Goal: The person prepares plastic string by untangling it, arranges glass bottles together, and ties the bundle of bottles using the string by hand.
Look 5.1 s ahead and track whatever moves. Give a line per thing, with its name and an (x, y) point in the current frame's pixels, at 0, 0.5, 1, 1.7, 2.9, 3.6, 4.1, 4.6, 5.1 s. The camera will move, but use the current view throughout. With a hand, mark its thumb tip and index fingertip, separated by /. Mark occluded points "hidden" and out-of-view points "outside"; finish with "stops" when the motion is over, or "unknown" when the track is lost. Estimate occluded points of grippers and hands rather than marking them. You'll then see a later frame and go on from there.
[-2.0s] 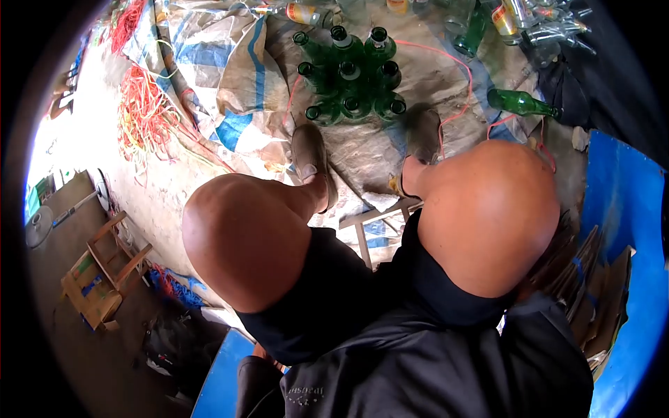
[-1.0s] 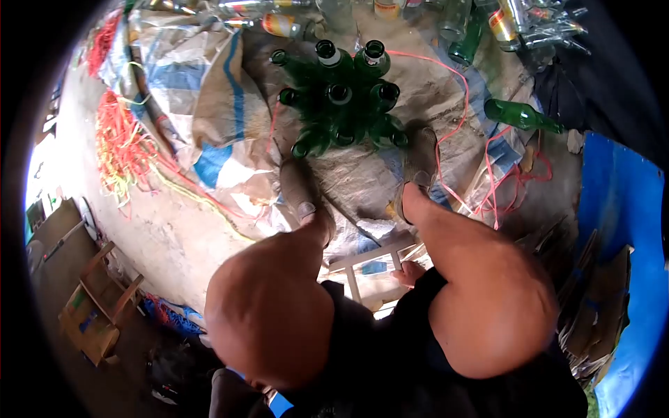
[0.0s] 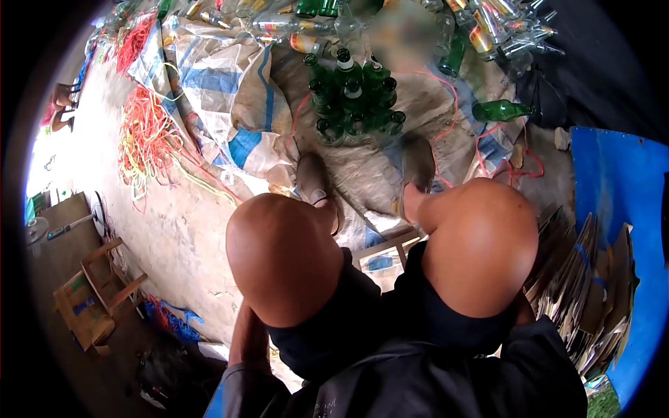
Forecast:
red plastic string: (447, 85) (447, 85) (447, 81) (443, 80) (413, 98) (417, 106) (413, 113) (399, 116) (396, 115)
left hand: (285, 217)/(289, 217) (298, 116)/(296, 106) (301, 103)/(298, 93) (301, 94)/(298, 96) (282, 102)/(284, 104) (293, 119)/(296, 118) (312, 135)/(316, 138) (327, 147)/(330, 160) (339, 152)/(342, 161)
right hand: (429, 204)/(466, 213) (432, 128)/(439, 139) (442, 124)/(447, 132) (452, 116)/(457, 119) (435, 113)/(434, 114) (441, 120)/(440, 123) (430, 131)/(429, 134) (406, 144)/(407, 147) (400, 145)/(401, 148)

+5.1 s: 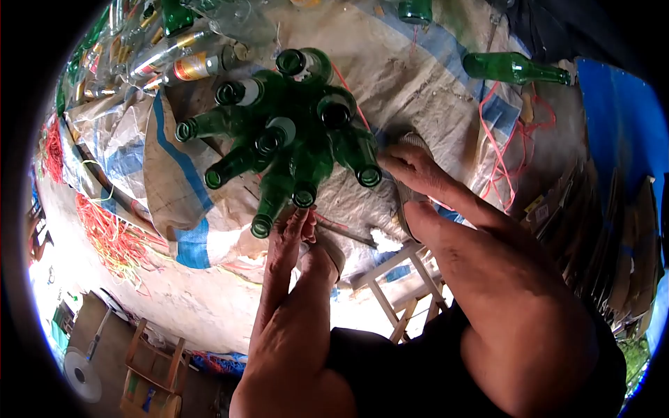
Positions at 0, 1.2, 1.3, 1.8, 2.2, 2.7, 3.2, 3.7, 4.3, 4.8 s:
red plastic string: (361, 113) (359, 114) (359, 116) (363, 123) (387, 151) (390, 153) (387, 155) (378, 150) stops
left hand: (304, 207)/(313, 213) (329, 199)/(337, 206) (330, 194)/(338, 197) (345, 181)/(353, 182) (375, 166)/(384, 165) (389, 156)/(401, 156) (389, 158)/(399, 157) (378, 154)/(378, 160) (386, 157)/(379, 153) (386, 154)/(382, 148)
right hand: (382, 164)/(384, 165) (365, 161)/(367, 157) (365, 162)/(367, 157) (377, 165)/(379, 164) (398, 183)/(402, 185) (414, 186)/(417, 192) (405, 149)/(406, 159) (426, 137)/(427, 152) (429, 134)/(428, 148) (432, 132)/(431, 146)

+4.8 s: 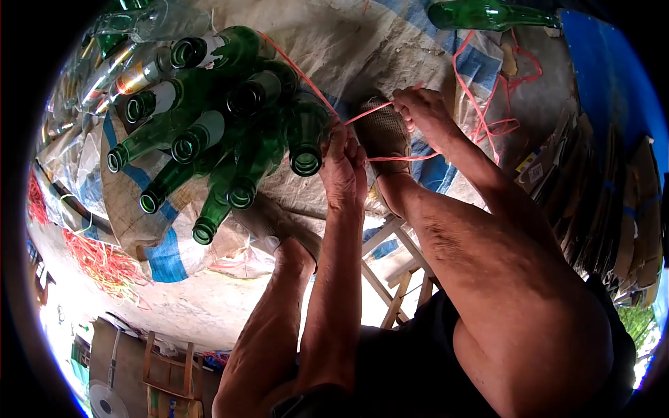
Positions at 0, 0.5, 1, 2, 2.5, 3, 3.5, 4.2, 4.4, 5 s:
red plastic string: (340, 120) (337, 106) (317, 90) (330, 115) (320, 105) (312, 91) (356, 175) (318, 101) (317, 100) (304, 83)
left hand: (344, 125)/(339, 119) (344, 121)/(342, 116) (341, 116)/(342, 122) (335, 121)/(333, 133) (324, 130)/(325, 128) (323, 134)/(323, 132) (321, 141)/(312, 144) (323, 131)/(326, 131) stops
right hand: (397, 93)/(399, 109) (339, 76)/(338, 87) (327, 100)/(331, 104) (348, 114)/(346, 110) (333, 98)/(333, 97) (330, 62)/(318, 62) (302, 60)/(292, 67) (321, 75)/(310, 74) (325, 94)/(316, 92) (334, 118)/(331, 114)

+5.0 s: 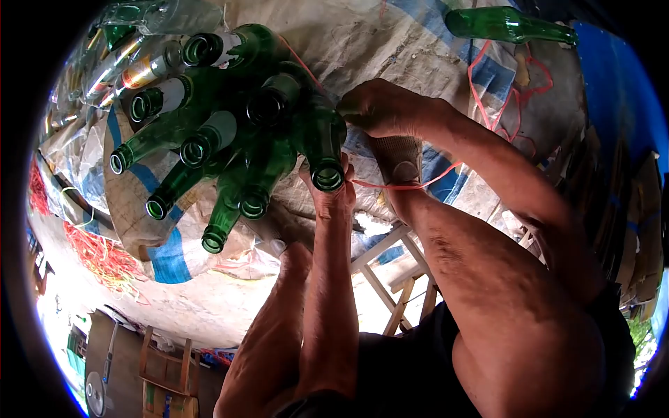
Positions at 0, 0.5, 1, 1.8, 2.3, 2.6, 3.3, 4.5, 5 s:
red plastic string: (319, 86) (329, 101) (330, 102) (332, 106) (333, 106) (332, 105) (335, 109) (345, 123) (340, 114)
left hand: (334, 135)/(338, 135) (337, 142)/(334, 140) (346, 133)/(342, 153) (353, 138)/(346, 145) (338, 142)/(344, 152) (336, 141)/(348, 146) (342, 144)/(339, 137) (347, 138)/(343, 134) (338, 136)/(340, 143)
right hand: (348, 123)/(345, 119) (349, 123)/(351, 121) (354, 134)/(352, 137) (351, 131)/(352, 126) (342, 129)/(340, 129) (341, 133)/(338, 131) (338, 133)/(341, 136) (343, 136)/(343, 137) (348, 133)/(351, 135)

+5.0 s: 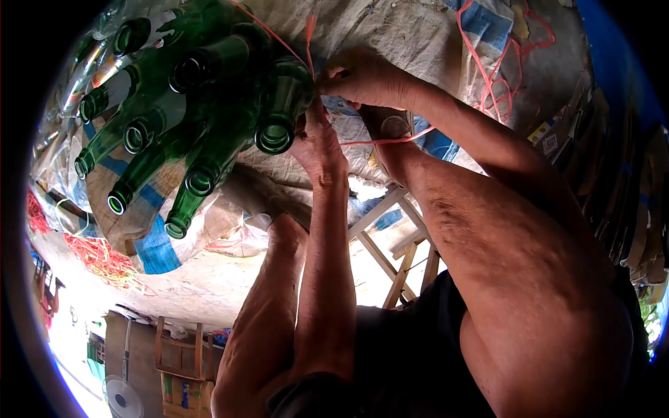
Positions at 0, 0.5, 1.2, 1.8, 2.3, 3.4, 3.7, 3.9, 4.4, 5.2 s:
red plastic string: (311, 71) (309, 70) (310, 71) (312, 74) (311, 74) (310, 76) (311, 77) (310, 76) (303, 65) (314, 89)
left hand: (311, 94)/(315, 102) (315, 91)/(311, 91) (316, 85)/(308, 82) (319, 90)/(315, 85) (319, 88)/(314, 86) (314, 101)/(307, 104) (312, 102)/(306, 104) (312, 103)/(305, 109) (319, 107)/(321, 108) (363, 146)/(364, 140)
right hand: (322, 90)/(327, 92) (326, 86)/(322, 79) (319, 86)/(318, 90) (315, 82)/(321, 96) (318, 83)/(322, 92) (313, 64)/(310, 75) (314, 65)/(311, 76) (311, 63)/(310, 76) (320, 76)/(316, 83) (400, 167)/(406, 161)

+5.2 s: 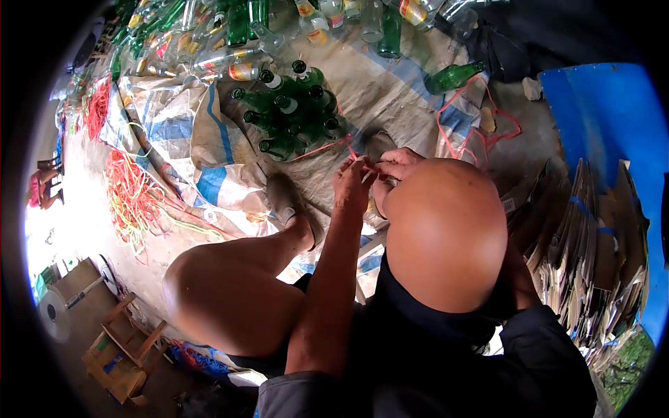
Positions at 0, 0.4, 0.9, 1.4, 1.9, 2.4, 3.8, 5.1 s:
left hand: (362, 159)/(364, 158) (367, 166)/(369, 162) (339, 171)/(331, 165) (309, 134)/(288, 119) (311, 127)/(298, 122) (312, 133)/(300, 127) (310, 146)/(299, 140) (307, 149)/(295, 141)
right hand: (378, 173)/(383, 176) (390, 176)/(395, 180) (435, 199)/(432, 202) (477, 143)/(465, 136) (477, 211)/(486, 165) (481, 207)/(490, 164) (311, 77)/(306, 58) (265, 80)/(261, 74)

